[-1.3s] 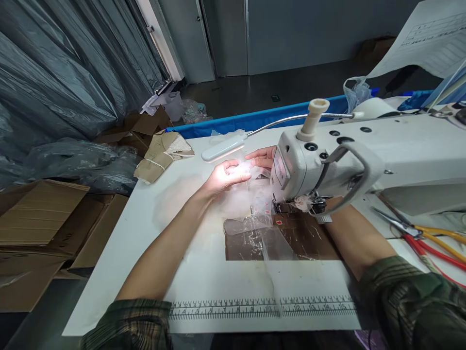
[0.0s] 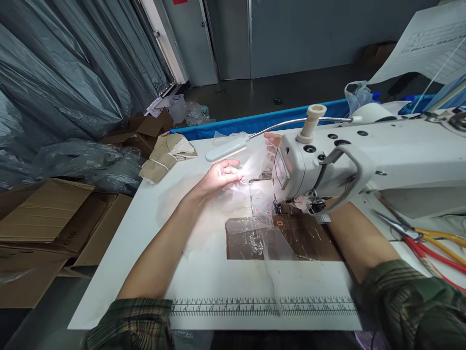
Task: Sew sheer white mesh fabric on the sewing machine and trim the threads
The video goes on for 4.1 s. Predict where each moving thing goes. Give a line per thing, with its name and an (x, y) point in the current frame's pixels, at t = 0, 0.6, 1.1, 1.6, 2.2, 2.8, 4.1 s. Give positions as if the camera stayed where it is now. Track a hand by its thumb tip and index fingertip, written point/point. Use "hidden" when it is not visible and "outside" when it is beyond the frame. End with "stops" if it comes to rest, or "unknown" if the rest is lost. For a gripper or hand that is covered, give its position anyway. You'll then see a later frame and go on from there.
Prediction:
blue and black thread snips: hidden (328, 204) (303, 258) (262, 236) (277, 252) (255, 232) outside
chain of sewn sheer white mesh pieces: (251, 175) (258, 213) (258, 225) (248, 221) (243, 205) (246, 207) (248, 296)
left hand: (246, 178)/(241, 165) (254, 210)/(251, 195) (264, 234)/(262, 208) (260, 230)/(258, 208) (244, 182)/(234, 190) (258, 193)/(250, 184) (234, 349)/(252, 277)

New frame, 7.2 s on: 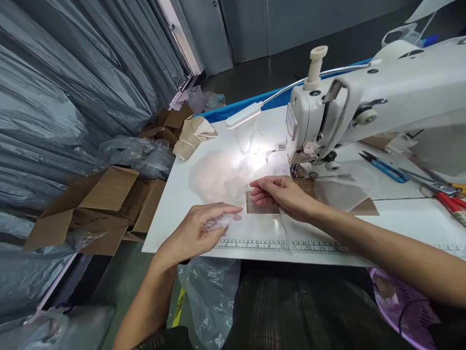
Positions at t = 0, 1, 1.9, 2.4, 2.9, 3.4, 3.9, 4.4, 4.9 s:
chain of sewn sheer white mesh pieces: (244, 199) (256, 173) (244, 164) (248, 166) (250, 175) (268, 179) (262, 171) (260, 169) (259, 167)
left hand: (227, 223)/(242, 213) (241, 149)/(241, 162) (230, 154)/(229, 151) (249, 163)/(235, 149) (245, 167)/(243, 175) (272, 184)/(264, 173) (258, 151)/(254, 139) (255, 149)/(250, 142) (249, 152)/(247, 142)
right hand: (257, 183)/(250, 186) (271, 167)/(273, 162) (255, 160)/(252, 155) (253, 161)/(257, 157) (253, 166)/(262, 165) (254, 153)/(258, 158) (255, 143)/(253, 154) (255, 142)/(247, 146) (255, 145)/(250, 145)

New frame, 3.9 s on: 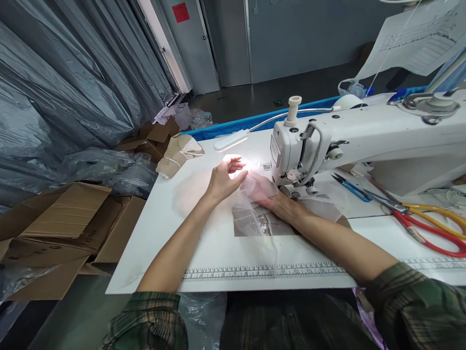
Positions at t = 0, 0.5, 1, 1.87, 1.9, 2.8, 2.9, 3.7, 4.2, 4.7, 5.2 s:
blue and black thread snips: (351, 187) (351, 187) (351, 187) (351, 187) (351, 187) (351, 187) (351, 187) (351, 187) (359, 179) (302, 240) (280, 240)
chain of sewn sheer white mesh pieces: (250, 193) (246, 191) (245, 189) (227, 209) (224, 213) (256, 231) (259, 230) (253, 207) (261, 212) stops
left hand: (246, 173)/(242, 161) (243, 171)/(238, 164) (238, 173)/(236, 163) (210, 212)/(213, 195) (210, 214)/(215, 200) (222, 215)/(227, 202) (227, 220)/(228, 207) (264, 238)/(258, 227) (272, 245)/(267, 226) (271, 249)/(267, 225) (271, 249)/(268, 226)
right hand: (243, 166)/(241, 175) (243, 164)/(236, 167) (244, 168)/(239, 167) (231, 210)/(228, 191) (231, 215)/(227, 194) (254, 253)/(242, 241) (258, 253)/(248, 241) (384, 211)/(367, 200) (360, 183)/(354, 181) (297, 249)/(292, 250) (275, 237)/(277, 250)

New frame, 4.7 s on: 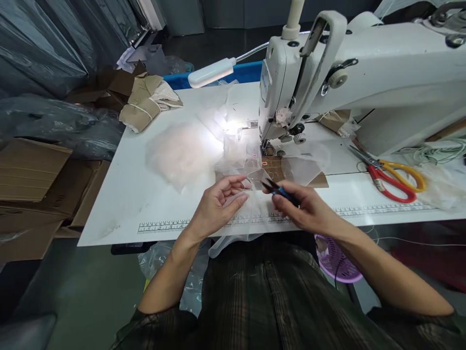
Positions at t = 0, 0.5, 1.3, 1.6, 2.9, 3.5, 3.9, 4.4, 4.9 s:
blue and black thread snips: (280, 192) (258, 193) (264, 195) (260, 197) (310, 246) (285, 249) (282, 256) (306, 246) (282, 220)
chain of sewn sheer white mesh pieces: (243, 175) (243, 173) (241, 172) (238, 175) (242, 166) stops
sheer white mesh piece: hidden hidden (231, 209) (202, 224) (285, 272) (259, 273) (254, 270) (210, 268) (132, 189)
left hand: (249, 200)/(247, 179) (249, 200)/(248, 179) (242, 214)/(236, 180) (188, 232)/(184, 204) (290, 269)/(285, 262) (274, 263)/(272, 264) (271, 259)/(263, 263) (213, 254)/(213, 254) (141, 174)/(139, 170)
right hand: (274, 198)/(270, 201) (254, 189)/(256, 203) (244, 208)/(249, 210) (243, 208)/(245, 209) (295, 263)/(294, 266) (288, 253)/(282, 270) (277, 255)/(283, 271) (291, 252)/(292, 262) (261, 223)/(265, 226)

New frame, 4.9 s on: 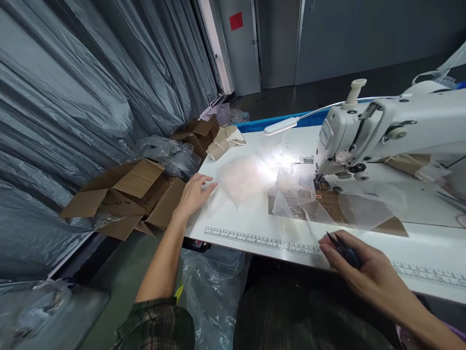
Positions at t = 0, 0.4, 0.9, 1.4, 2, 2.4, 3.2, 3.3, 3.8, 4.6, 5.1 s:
blue and black thread snips: (344, 251) (319, 221) (281, 204) (344, 264) outside (319, 324) (303, 275) (290, 276) (341, 295) (417, 337) (415, 338)
chain of sewn sheer white mesh pieces: (295, 193) (295, 193) (291, 187) (301, 221) (306, 259) (291, 257) (280, 244) (280, 243) (286, 224) (293, 210) (293, 210)
sheer white mesh piece: hidden hidden hidden hidden hidden hidden hidden hidden (315, 297) (350, 295) (352, 302)
left hand: (218, 186)/(215, 184) (229, 195)/(228, 190) (266, 207)/(269, 206) (288, 230)/(291, 227) (304, 310)/(310, 318) (278, 295)/(274, 275) (267, 262)/(261, 264) (266, 261)/(261, 262) (268, 266)/(264, 255) (332, 286)/(327, 284) (324, 266)/(332, 276)
right hand: (319, 247)/(322, 255) (302, 221)/(300, 225) (274, 214)/(282, 202) (315, 257)/(311, 260) outside (306, 327)/(300, 326) (292, 273)/(291, 275) (277, 284)/(280, 281) (321, 295)/(316, 295) (405, 317)/(390, 312) (385, 315)/(374, 306)

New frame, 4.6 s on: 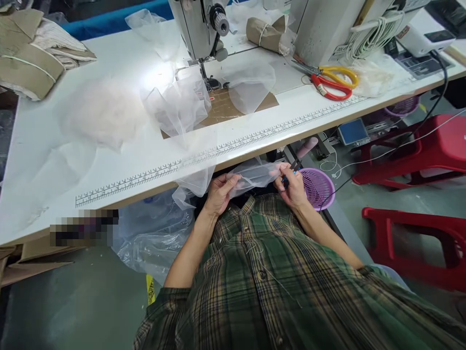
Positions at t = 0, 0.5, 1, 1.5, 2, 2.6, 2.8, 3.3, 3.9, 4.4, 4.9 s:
blue and black thread snips: (288, 174) (288, 176) (297, 171) (303, 168) (287, 160) (254, 143) (254, 156) (267, 160) (247, 179) (230, 197) (228, 191)
chain of sewn sheer white mesh pieces: (186, 126) (186, 126) (186, 126) (186, 126) (186, 126) (186, 126) (186, 126) (186, 126) (197, 144) (197, 158) (201, 164)
sheer white mesh piece: (253, 176) (256, 180) (265, 179) (276, 175) (244, 176) (142, 181) (51, 125) (87, 131) hidden hidden hidden
left hand: (239, 177)/(239, 179) (231, 166)/(241, 172) (245, 193)/(241, 175) (232, 195)/(231, 185) (252, 218)/(251, 189) (116, 181)/(124, 193) (34, 81)/(23, 83) (76, 101)/(55, 89) (189, 201)/(172, 200) (195, 202)/(191, 205) (194, 204)/(192, 192)
right hand: (281, 166)/(277, 171) (273, 174)/(270, 175) (285, 166)/(285, 173) (291, 164)/(289, 172) unknown

